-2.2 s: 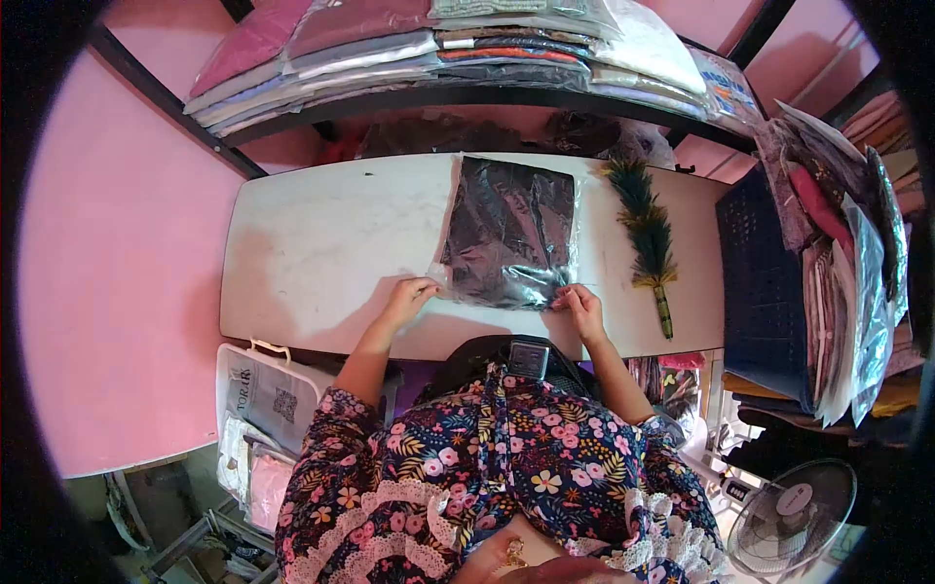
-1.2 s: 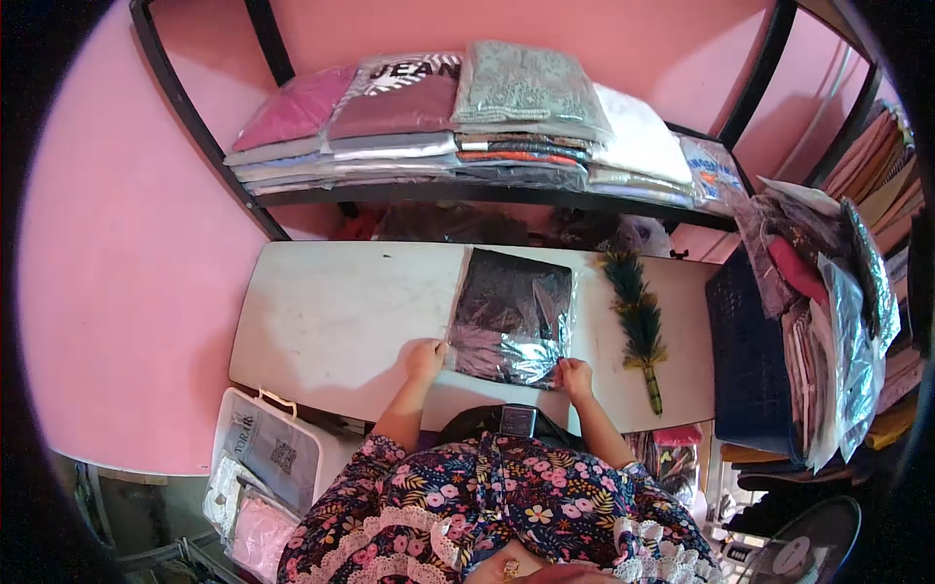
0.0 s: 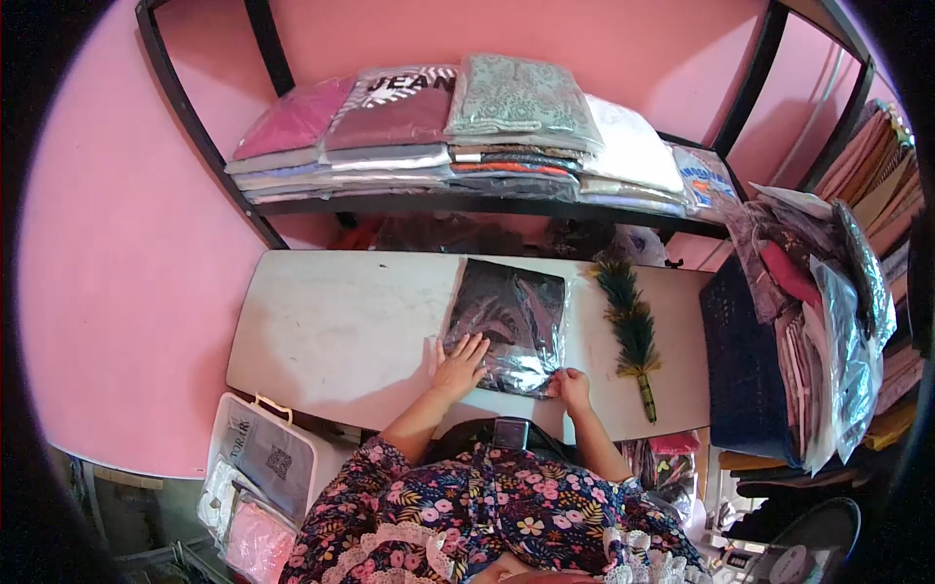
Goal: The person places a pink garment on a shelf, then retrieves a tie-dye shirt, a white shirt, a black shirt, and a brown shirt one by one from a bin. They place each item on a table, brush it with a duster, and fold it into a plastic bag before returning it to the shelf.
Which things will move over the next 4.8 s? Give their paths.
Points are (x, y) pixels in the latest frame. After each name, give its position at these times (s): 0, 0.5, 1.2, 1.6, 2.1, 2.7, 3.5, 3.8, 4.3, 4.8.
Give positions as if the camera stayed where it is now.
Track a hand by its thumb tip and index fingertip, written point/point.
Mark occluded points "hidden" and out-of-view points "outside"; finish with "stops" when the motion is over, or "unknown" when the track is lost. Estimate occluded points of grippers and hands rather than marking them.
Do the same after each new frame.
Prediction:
black shirt in clear plastic bag: (507, 326) (506, 321) (505, 326) (505, 325) (505, 325) (505, 321) (509, 341) (501, 367) stops
left hand: (486, 370)/(486, 340) (482, 356)/(487, 341) (435, 359)/(462, 351) (432, 366)/(461, 352) (438, 360)/(461, 352) (453, 353)/(462, 339) (436, 275)/(436, 278) (459, 333)/(441, 315) (467, 348)/(465, 323) (468, 353)/(467, 325)
right hand: (559, 369)/(554, 376) (515, 379)/(509, 360) (524, 389)/(526, 366) (544, 409)/(533, 381) (544, 404)/(535, 380) (549, 382)/(541, 368) (585, 266)/(591, 253) (547, 336)/(573, 309) (554, 347)/(554, 328) (554, 350)/(549, 343)

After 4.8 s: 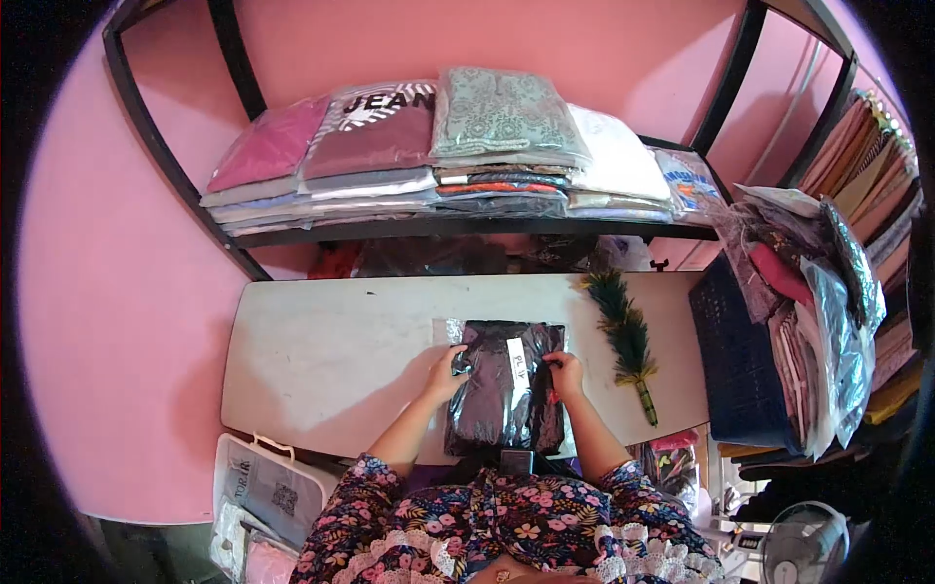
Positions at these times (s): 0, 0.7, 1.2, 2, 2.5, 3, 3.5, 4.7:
black shirt in clear plastic bag: (504, 385) (657, 181) (602, 156) (613, 144) stops
brown TORARY shirt in clear plastic bag: (272, 491) (272, 491) (272, 491) (272, 491) (272, 491) (272, 491) (272, 491) (268, 419)
left hand: (469, 375)/(465, 346) (623, 164)/(625, 125) (579, 155)/(581, 109) (591, 185)/(611, 167) (581, 170)/(593, 157) (535, 306)/(547, 282) (373, 420)/(367, 400) (249, 403)/(234, 389)
right hand: (553, 364)/(547, 357) (707, 177)/(703, 165) (646, 136)/(637, 128) (637, 137)/(630, 132) (634, 137)/(626, 128) (666, 179)/(670, 163) (567, 329)/(563, 318) (504, 387)/(508, 365)

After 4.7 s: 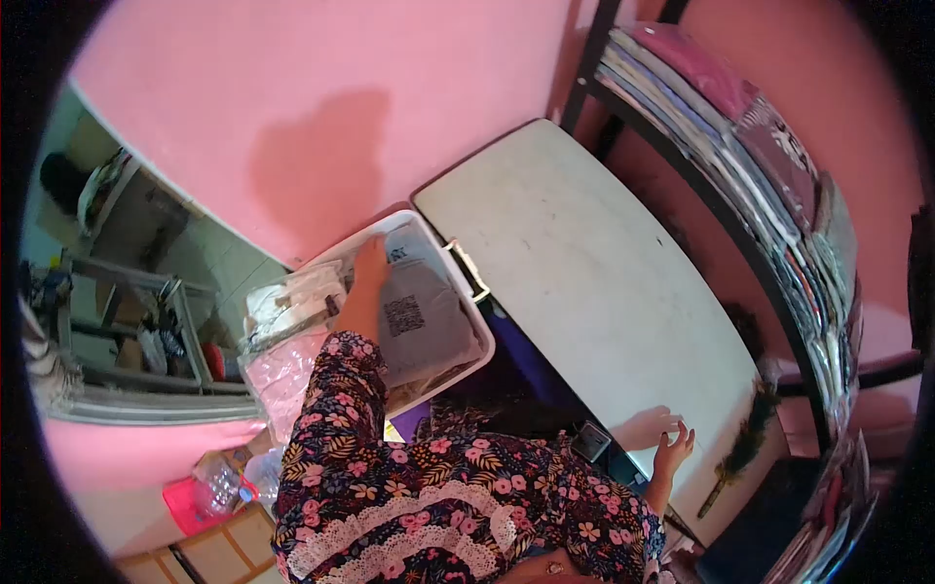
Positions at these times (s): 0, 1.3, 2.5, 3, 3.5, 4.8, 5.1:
brown TORARY shirt in clear plastic bag: (416, 307) (739, 296) (704, 359) (680, 346) stops
green feather duster: (747, 438) (744, 445) (749, 438) (700, 382) (699, 360) (656, 323) (665, 323)
left hand: (389, 263)/(383, 235) (675, 322)/(683, 285) (700, 385)/(707, 373) (627, 347)/(637, 319) (587, 335)/(595, 312) (617, 359)/(633, 336) (617, 358)/(634, 336)
right hand: (665, 437)/(684, 423) (714, 495)/(729, 493) (711, 479)/(719, 476) (680, 451)/(693, 439) (680, 422)/(690, 412) (667, 393)/(675, 378) (669, 394)/(678, 380)

